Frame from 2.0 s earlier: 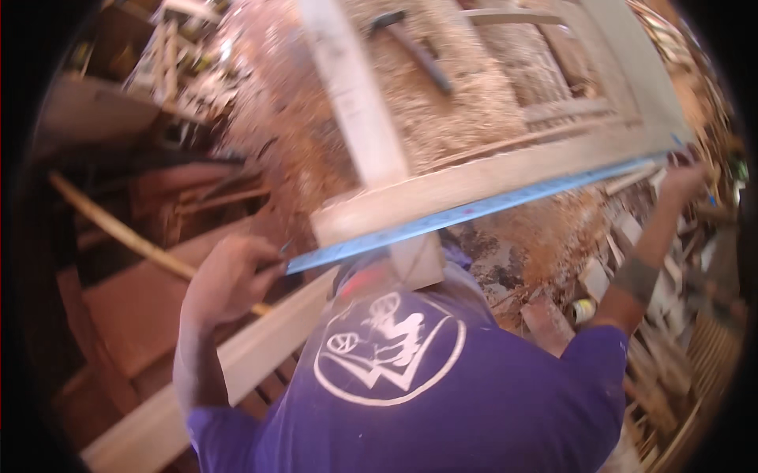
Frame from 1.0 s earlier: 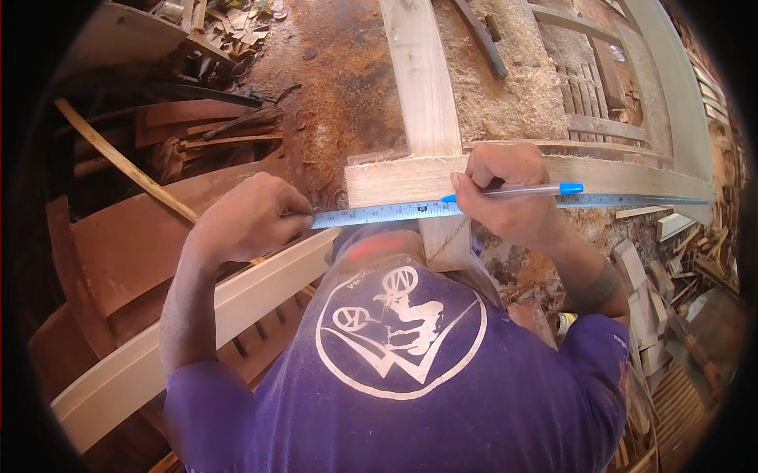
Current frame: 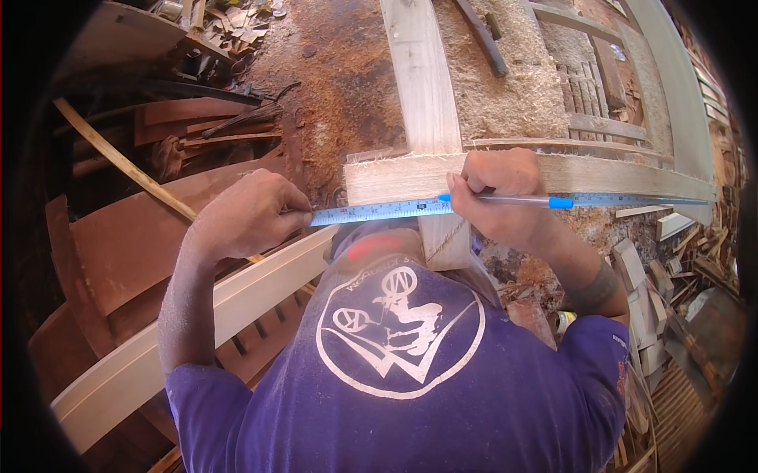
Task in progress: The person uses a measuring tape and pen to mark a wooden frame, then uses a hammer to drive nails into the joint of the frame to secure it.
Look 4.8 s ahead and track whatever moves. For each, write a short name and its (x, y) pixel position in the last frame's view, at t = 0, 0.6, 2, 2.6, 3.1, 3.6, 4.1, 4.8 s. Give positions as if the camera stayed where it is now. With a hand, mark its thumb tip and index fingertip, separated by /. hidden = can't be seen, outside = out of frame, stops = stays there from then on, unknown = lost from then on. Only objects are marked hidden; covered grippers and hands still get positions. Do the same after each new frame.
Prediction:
tape measure with blue blade: (397, 209) (398, 208) (457, 340) (321, 70) outside hidden (475, 5) outside
pen with blue cap: (507, 200) (507, 200) hidden hidden hidden hidden outside outside
left hand: (300, 220)/(300, 215) (300, 220)/(300, 215) (197, 198)/(200, 196) (172, 142)/(179, 141) outside unknown
right hand: (455, 178)/(486, 190) (451, 175)/(486, 195) (702, 396)/(722, 339) unknown

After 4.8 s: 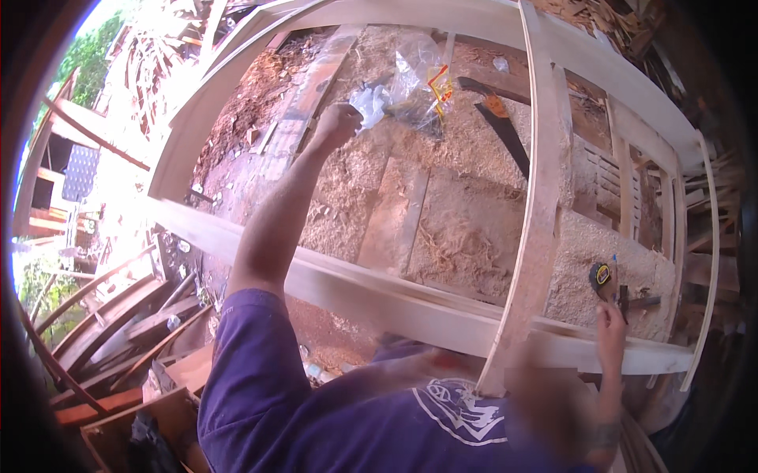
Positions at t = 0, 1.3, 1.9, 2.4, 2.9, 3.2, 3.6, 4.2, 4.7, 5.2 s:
metal nail: hidden hidden hidden (426, 85) (574, 403) (591, 406) (583, 409) (643, 341) (640, 340) (484, 343)
left hand: (360, 117)/(361, 119) (428, 116)/(430, 106) (425, 97)/(418, 98) (418, 79)/(421, 85) (569, 402)/(573, 393) (555, 419)/(554, 419) (549, 409)/(553, 400) (619, 363)/(618, 357) (631, 351)/(638, 343) (489, 354)/(481, 361)
right hand: (601, 312)/(601, 309) (595, 328)/(594, 335) (595, 323)/(592, 333) (595, 324)/(599, 322) (584, 413)/(587, 406) (603, 407)/(602, 405) (597, 406)/(595, 399) (650, 340)/(646, 339) (647, 338)/(643, 336) (636, 307)/(637, 294)

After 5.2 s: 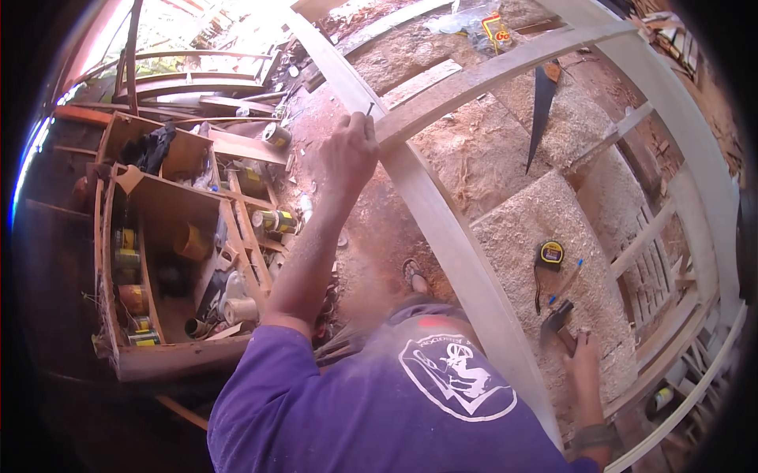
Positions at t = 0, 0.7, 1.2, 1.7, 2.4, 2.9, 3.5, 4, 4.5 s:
claw hammer with wooden handle: (566, 338) (601, 312) (473, 129) (461, 137) (463, 138) (461, 138) (446, 113) (409, 100) (403, 80)
metal nail: (370, 110) (383, 119) (387, 142) (351, 113) (363, 119) (363, 119) (369, 118) (375, 122) (376, 123)
narrow wooden strip: (497, 71) (497, 71) (482, 74) (477, 76) stops
left hand: (367, 120)/(362, 131) (382, 132)/(374, 139) (392, 150)/(370, 151) (345, 121)/(346, 127) (371, 129)/(377, 128) (369, 130)/(375, 131) (371, 130)/(375, 128) (376, 133)/(378, 130) (379, 137)/(377, 134)
right hand: (570, 353)/(581, 340) (592, 317)/(597, 304) (465, 131)/(469, 122) (451, 136)/(461, 125) (455, 137)/(466, 129) (455, 139)/(468, 129) (453, 128)/(468, 126) (415, 106)/(437, 104) (413, 90)/(434, 89)

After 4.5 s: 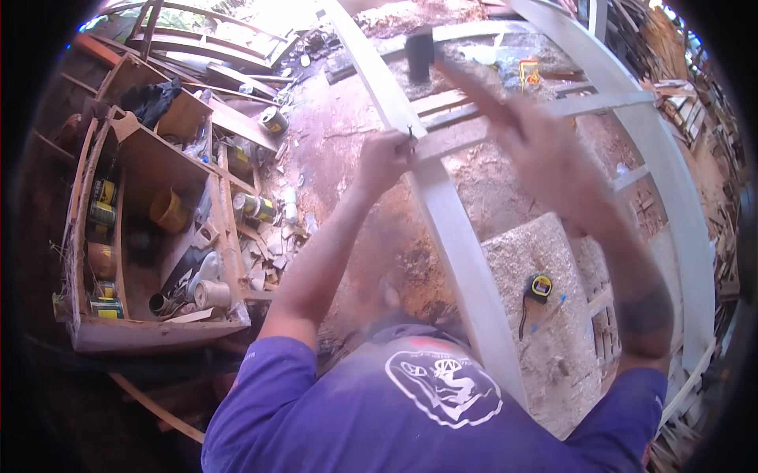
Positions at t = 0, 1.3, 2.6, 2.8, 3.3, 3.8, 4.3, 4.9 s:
claw hammer with wooden handle: (491, 109) (546, 303) (526, 316) (527, 318) (529, 318) (528, 318) (530, 320) (537, 290)
narrow wooden strip: (545, 112) (545, 112) (501, 130) (501, 131) (490, 136) (487, 137) (488, 137) (525, 127)
left hand: (413, 148)/(411, 144) (500, 332)/(496, 320) (401, 173)/(380, 153) (397, 171)/(383, 151) stops
right hand: (499, 121)/(506, 123) (550, 309)/(539, 309) (527, 317)/(516, 328) (525, 319)/(515, 319) (528, 316)/(518, 335) (526, 318)/(515, 317) (529, 318)/(519, 334) (526, 305)/(526, 297)

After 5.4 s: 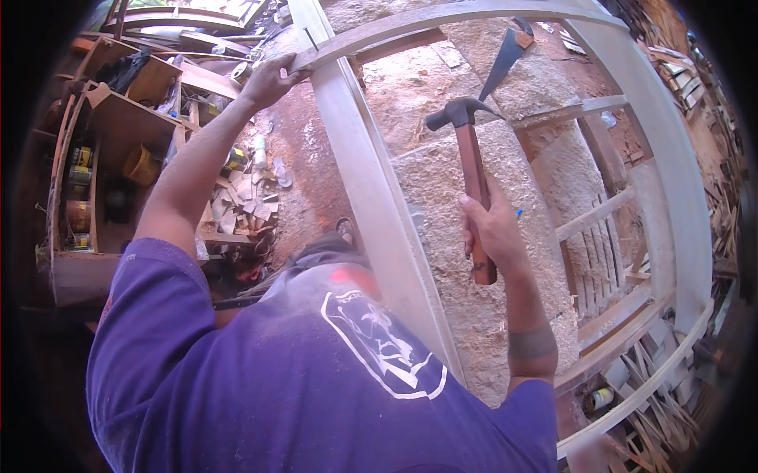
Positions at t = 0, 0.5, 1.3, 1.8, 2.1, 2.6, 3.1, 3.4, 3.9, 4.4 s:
claw hammer with wooden handle: (474, 180) (322, 240) (314, 207) (323, 216) (306, 181) (473, 74) (420, 82) (308, 181) (306, 192) (330, 126)
narrow wooden strip: (444, 14) (430, 19) (423, 19) (419, 21) (416, 21) (394, 29) (408, 23) (402, 25) (405, 25) (429, 17)
right hand: (462, 198)/(466, 190) (339, 250)/(345, 244) (329, 235)/(317, 219) (338, 235)/(337, 223) (353, 195)/(356, 184) (458, 100)/(468, 103) (426, 106)/(438, 100) (334, 196)/(337, 188) (339, 217)/(338, 212) (358, 161)/(373, 142)

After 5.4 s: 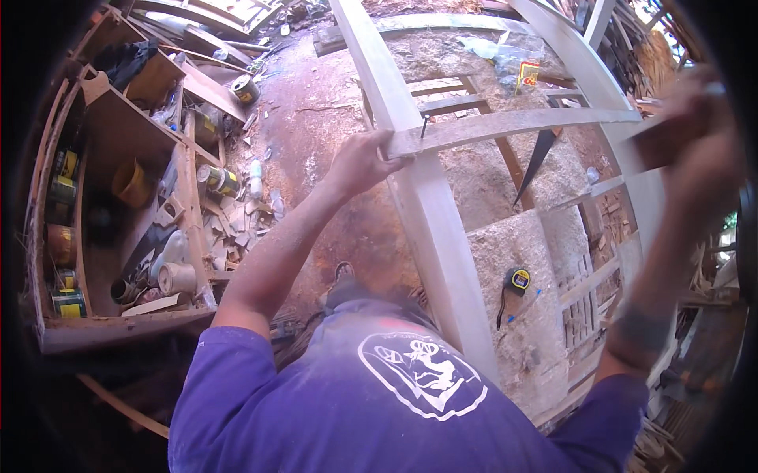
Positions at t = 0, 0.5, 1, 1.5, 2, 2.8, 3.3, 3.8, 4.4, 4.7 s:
claw hammer with wooden handle: (669, 132) (638, 211) (632, 261) (658, 159) (701, 110) (523, 163) (515, 171) (501, 173) (578, 105) (504, 156)
narrow wooden strip: (515, 121) (534, 140) (529, 144) (529, 127) (514, 121) (509, 112) (511, 117) stops
left hand: (409, 160)/(392, 147) (403, 162)/(390, 136) (397, 154)/(379, 121) (398, 162)/(386, 138) (407, 164)/(391, 135) (398, 168)/(385, 140) (402, 170)/(388, 144) (405, 163)/(390, 138) (385, 173)/(375, 153) (356, 281)/(364, 276)
right hand: (635, 92)/(626, 65) (641, 163)/(632, 161) (647, 224)/(637, 220) (627, 141)/(615, 132) (658, 124)/(652, 94) (544, 206)/(548, 184) (534, 219)/(537, 199) (523, 208)/(531, 183) (615, 155)/(611, 150) (528, 212)/(536, 197)

